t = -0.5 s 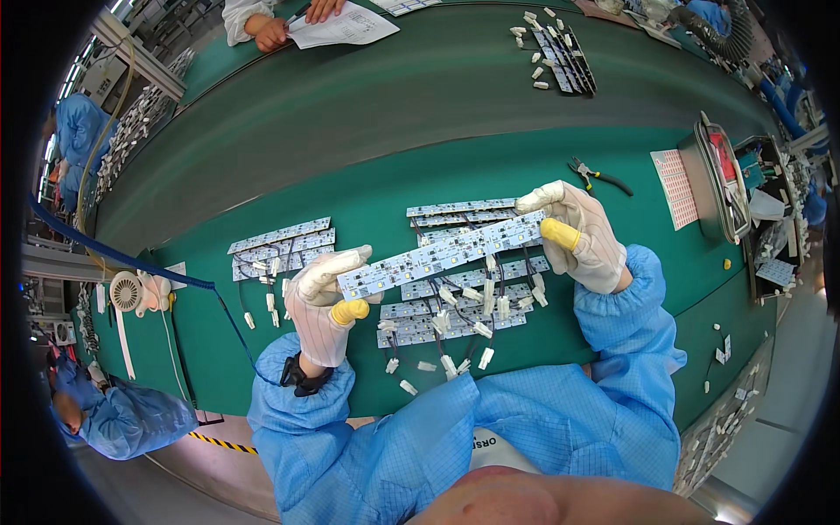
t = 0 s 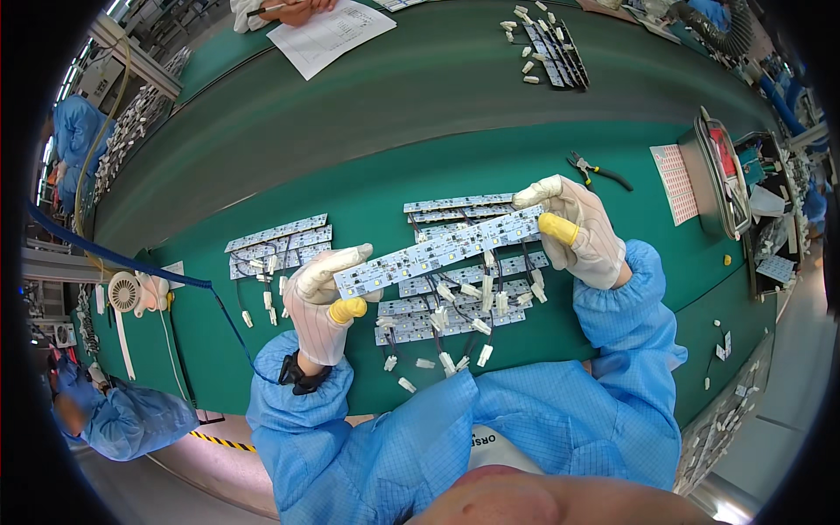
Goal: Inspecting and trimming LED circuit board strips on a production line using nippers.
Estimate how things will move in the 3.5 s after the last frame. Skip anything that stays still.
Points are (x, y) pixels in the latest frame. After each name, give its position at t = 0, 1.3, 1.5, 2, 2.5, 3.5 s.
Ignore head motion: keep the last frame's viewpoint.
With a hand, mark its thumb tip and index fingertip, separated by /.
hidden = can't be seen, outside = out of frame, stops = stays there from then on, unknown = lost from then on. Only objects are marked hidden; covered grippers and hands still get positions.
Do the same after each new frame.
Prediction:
long white LED circuit board strip: (440, 251) (373, 222) (373, 215) (393, 230) (418, 259) (422, 268)
white printed paper sheet: (766, 202) (766, 202) (776, 205) (803, 181) (525, 40) (433, 27)
left hand: (371, 305)/(361, 253) (290, 248)/(292, 215) (309, 247)/(305, 220) (328, 243)/(316, 216) (311, 283)/(323, 252) (320, 292)/(325, 259)
right hand: (544, 216)/(527, 204) (763, 197)/(777, 222) (774, 209)/(786, 230) (797, 177)/(802, 172) (547, 11)/outside (434, 36)/(417, 24)

